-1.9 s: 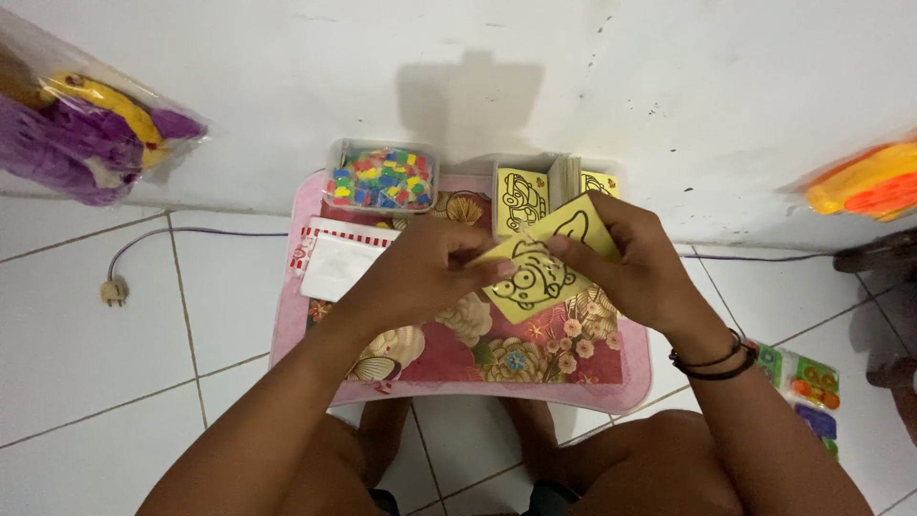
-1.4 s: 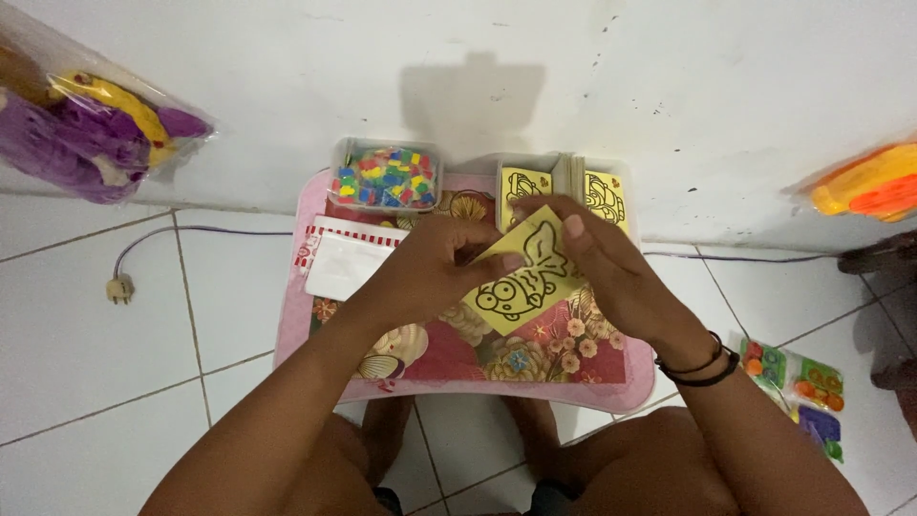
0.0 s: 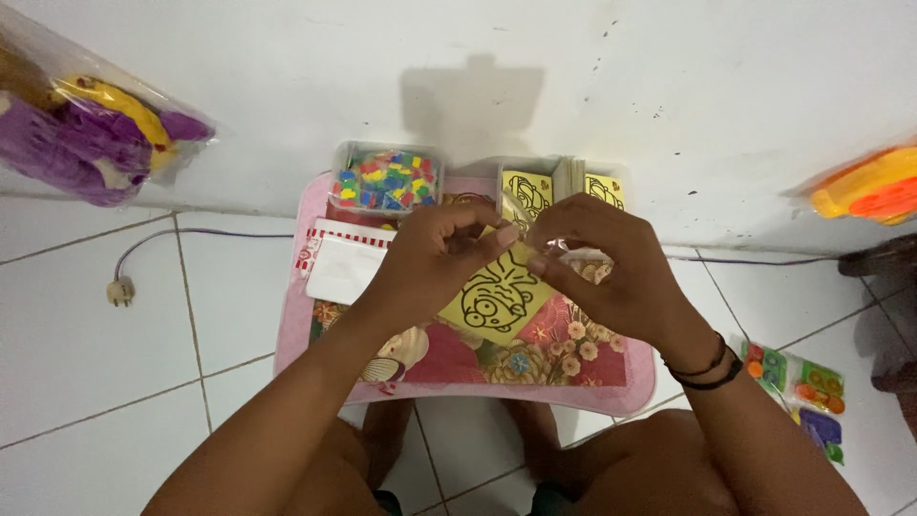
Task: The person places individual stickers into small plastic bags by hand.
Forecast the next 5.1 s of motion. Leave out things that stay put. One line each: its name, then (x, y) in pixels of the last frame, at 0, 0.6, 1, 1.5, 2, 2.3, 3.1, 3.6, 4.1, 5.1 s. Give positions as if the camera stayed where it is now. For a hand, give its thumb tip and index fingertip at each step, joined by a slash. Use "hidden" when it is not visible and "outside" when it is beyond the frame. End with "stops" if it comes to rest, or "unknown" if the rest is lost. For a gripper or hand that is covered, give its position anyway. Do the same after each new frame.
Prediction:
yellow fish sticker card: (497, 291) (493, 298) (499, 264) (495, 285) (498, 272) (502, 269) (507, 243) (407, 187) (283, 192) (252, 210)
clear plastic bag: (503, 280) (500, 284) (517, 240) (512, 266) (519, 248) (521, 242) (530, 211) (407, 144) (268, 148) (245, 167)
left hand: (511, 229)/(518, 235) (512, 223)/(520, 221) (491, 280)/(504, 242) (493, 302)/(509, 244) (497, 287)/(511, 245) (493, 290)/(502, 256) (515, 258)/(512, 217) (408, 180)/(403, 146) (275, 188)/(270, 167) (238, 205)/(241, 195)
right hand: (528, 264)/(525, 247) (531, 264)/(530, 241) (539, 242)/(544, 222) (528, 269)/(539, 282) (532, 258)/(537, 267) (539, 236)/(534, 233) (560, 221)/(580, 160) (522, 223)/(523, 175) (458, 256)/(446, 229) (389, 242)/(376, 218)

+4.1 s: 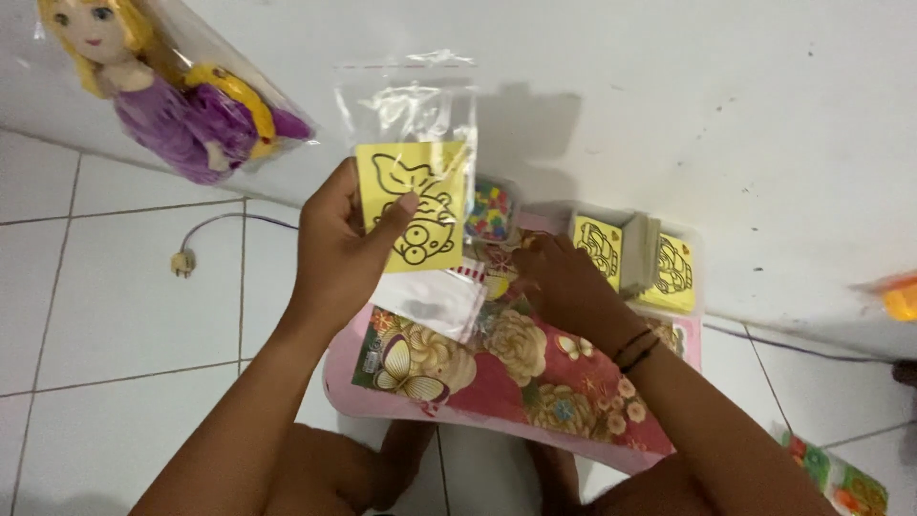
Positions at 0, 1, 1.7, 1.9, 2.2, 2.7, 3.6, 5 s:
yellow fish sticker card: (413, 206) (377, 218) (438, 232) (430, 232) (421, 233) (415, 234) (504, 312) (584, 351)
clear plastic bag: (410, 165) (381, 178) (448, 196) (440, 196) (434, 200) (428, 201) (537, 288) (615, 341)
bunch of small colorful packets: hidden hidden hidden hidden hidden hidden (598, 272) (644, 320)
left hand: (408, 201)/(406, 182) (368, 211)/(371, 202) (421, 228)/(427, 219) (416, 228)/(422, 220) (405, 229)/(411, 220) (403, 230)/(409, 223) (503, 317)/(525, 266) (603, 346)/(620, 294)
right hand: (524, 291)/(516, 262) (459, 265)/(451, 240) (498, 239)/(497, 231) (482, 263)/(471, 251) (465, 296)/(465, 291) (472, 270)/(460, 257) (607, 255)/(616, 222) (682, 312)/(697, 272)

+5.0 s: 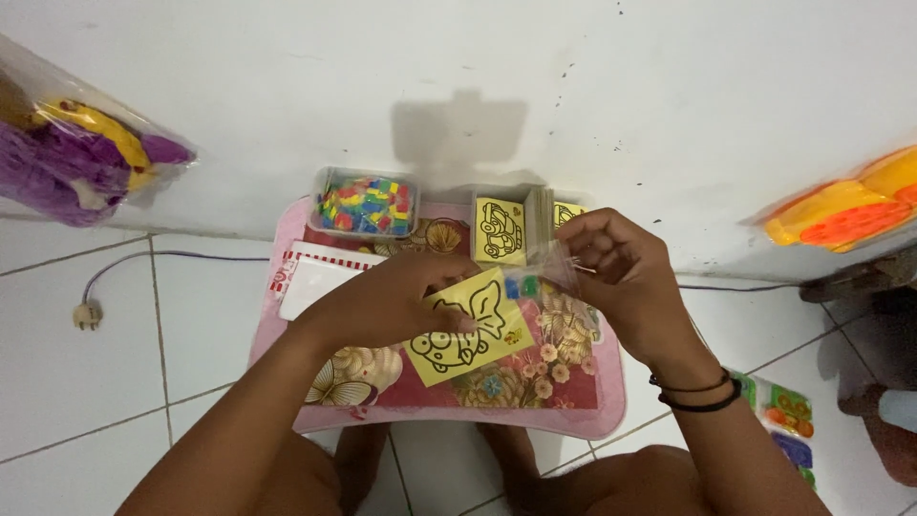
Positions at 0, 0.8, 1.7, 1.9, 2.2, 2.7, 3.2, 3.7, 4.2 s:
yellow fish sticker card: (464, 327) (439, 331) (435, 333) (439, 339) (440, 337) (452, 330) (454, 330) (409, 283) (372, 230)
clear plastic bag: (494, 311) (467, 317) (464, 319) (469, 324) (470, 323) (476, 320) (477, 319) (437, 267) (385, 199)
bunch of small colorful packets: (521, 287) (467, 304) (447, 306) (453, 311) (452, 309) (441, 310) (436, 311) (384, 275) (334, 227)
left hand: (475, 318)/(495, 266) (452, 326)/(483, 259) (449, 311)/(480, 261) (452, 316)/(485, 270) (450, 321)/(473, 272) (455, 315)/(472, 256) (444, 334)/(471, 256) (393, 287)/(411, 225) (353, 231)/(345, 184)
right hand: (552, 272)/(561, 232) (482, 297)/(477, 267) (495, 309)/(489, 304) (483, 316)/(483, 308) (478, 315)/(472, 302) (449, 314)/(432, 277) (468, 322)/(456, 286) (504, 234)/(497, 215) (474, 273)/(460, 255)

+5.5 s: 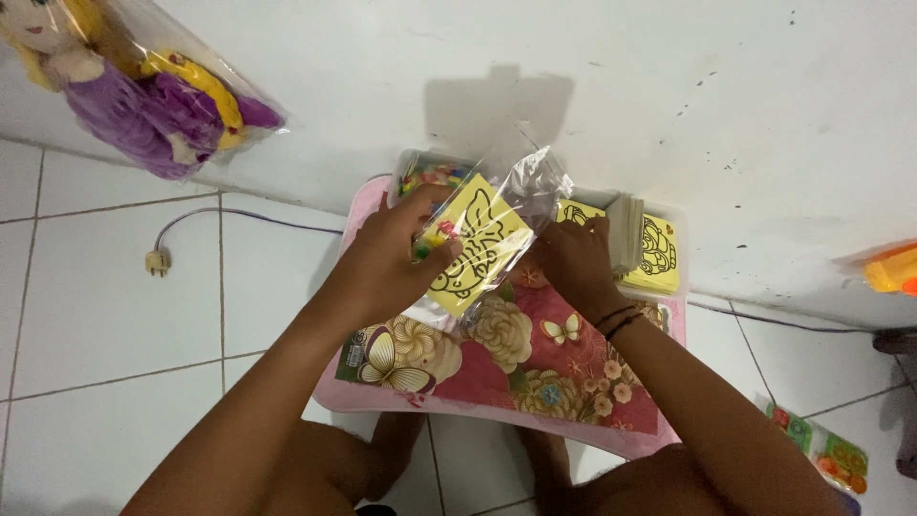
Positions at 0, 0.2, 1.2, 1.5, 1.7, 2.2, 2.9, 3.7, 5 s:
yellow fish sticker card: (471, 245) (471, 246) (513, 296) (531, 312) (537, 320) (549, 328) (551, 322) (550, 316) (547, 323)
clear plastic bag: (493, 218) (492, 218) (549, 277) (564, 295) (569, 304) (578, 314) (576, 310) (577, 310) (569, 320)
bunch of small colorful packets: (434, 239) (434, 240) (479, 279) (497, 290) (504, 298) (522, 299) (521, 289) (526, 297) (523, 304)
left hand: (450, 251)/(458, 199) (448, 255)/(454, 201) (499, 293)/(523, 240) (509, 300)/(531, 252) (521, 304)/(542, 259) (546, 302)/(562, 274) (547, 289)/(560, 268) (562, 346)/(564, 261) (555, 347)/(562, 269)
right hand: (541, 243)/(541, 241) (543, 240)/(545, 244) (686, 228)/(715, 186) (665, 270)/(689, 208) (649, 294)/(664, 221) (615, 315)/(617, 239) (609, 321)/(602, 238) (598, 318)/(587, 238) (580, 335)/(568, 243)

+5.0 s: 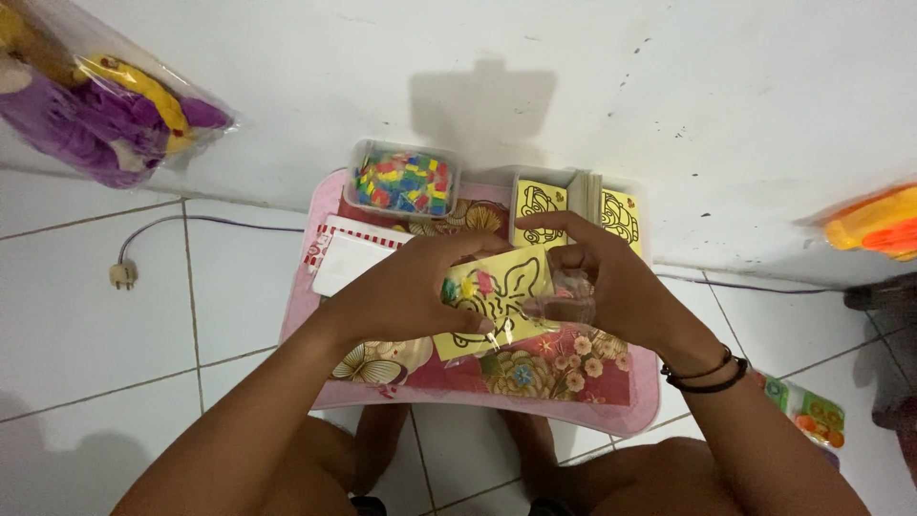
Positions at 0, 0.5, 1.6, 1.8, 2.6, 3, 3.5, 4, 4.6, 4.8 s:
yellow fish sticker card: (494, 302) (496, 303) (493, 308) (494, 308) (503, 248) (533, 285) (518, 269) (518, 265) (523, 281) (524, 284)
clear plastic bag: (516, 298) (518, 301) (512, 305) (512, 305) (528, 221) (536, 250) (523, 240) (518, 255) (524, 278) (524, 281)
bunch of small colorful packets: (467, 285) (467, 289) (466, 294) (467, 293) (461, 248) (508, 300) (488, 288) (492, 279) (497, 302) (495, 306)
left hand: (496, 325)/(507, 248) (493, 325)/(511, 252) (487, 329)/(516, 253) (488, 325)/(514, 250) (520, 288)/(496, 191) (487, 240)/(494, 193) (468, 216)/(467, 203) (472, 243)/(485, 215) (477, 251)/(491, 238) (476, 251)/(490, 241)
right hand: (529, 312)/(513, 221) (520, 324)/(504, 221) (529, 326)/(509, 236) (522, 329)/(501, 236) (555, 257)/(548, 237) (572, 259)/(562, 255) (565, 260)/(608, 183) (560, 255)/(554, 221) (568, 251)/(565, 233) (566, 251)/(564, 233)

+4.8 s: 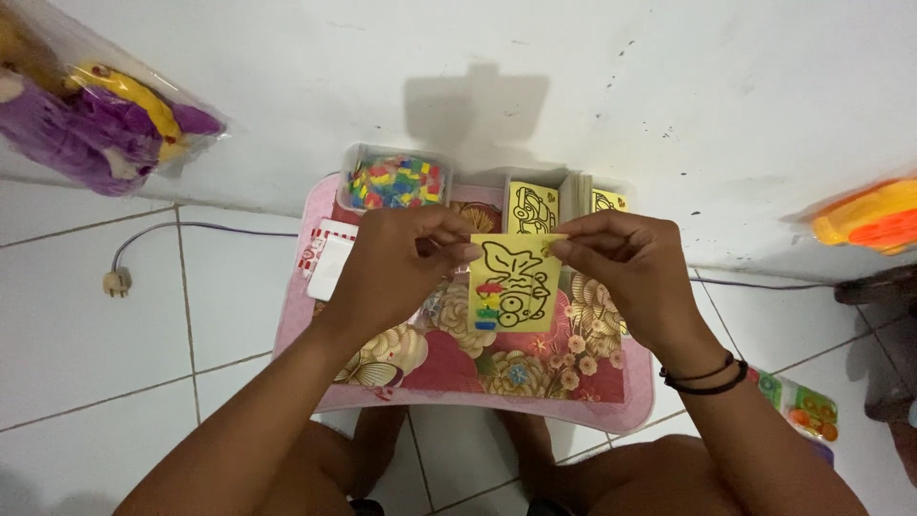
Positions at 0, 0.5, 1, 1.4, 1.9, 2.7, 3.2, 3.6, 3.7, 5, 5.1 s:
yellow fish sticker card: (514, 284) (514, 286) (515, 283) (514, 268) (533, 244) (513, 256) (509, 262) (516, 265) (519, 267) (691, 280) (707, 283)
clear plastic bag: (514, 281) (514, 285) (515, 281) (511, 268) (528, 244) (511, 256) (506, 262) (512, 265) (514, 267) (688, 280) (705, 282)
bunch of small colorful packets: (487, 305) (486, 312) (486, 309) (491, 297) (500, 271) (481, 279) (477, 285) (487, 286) (489, 288) (666, 302) (678, 302)
left hand: (467, 252)/(481, 242) (465, 250)/(478, 240) (462, 249)/(473, 239) (464, 236)/(477, 217) (466, 251)/(473, 233) (460, 249)/(467, 237) (457, 251)/(467, 239) (461, 256)/(465, 217) (462, 258)/(469, 217) (619, 327)/(644, 269) (614, 344)/(651, 291)
right hand: (555, 250)/(553, 232) (566, 237)/(560, 234) (568, 231)/(555, 225) (551, 258)/(551, 259) (564, 239)/(567, 248) (551, 243)/(548, 252) (551, 264)/(550, 265) (559, 263)/(563, 265) (561, 263)/(567, 266) (732, 280)/(741, 250) (747, 285)/(753, 269)

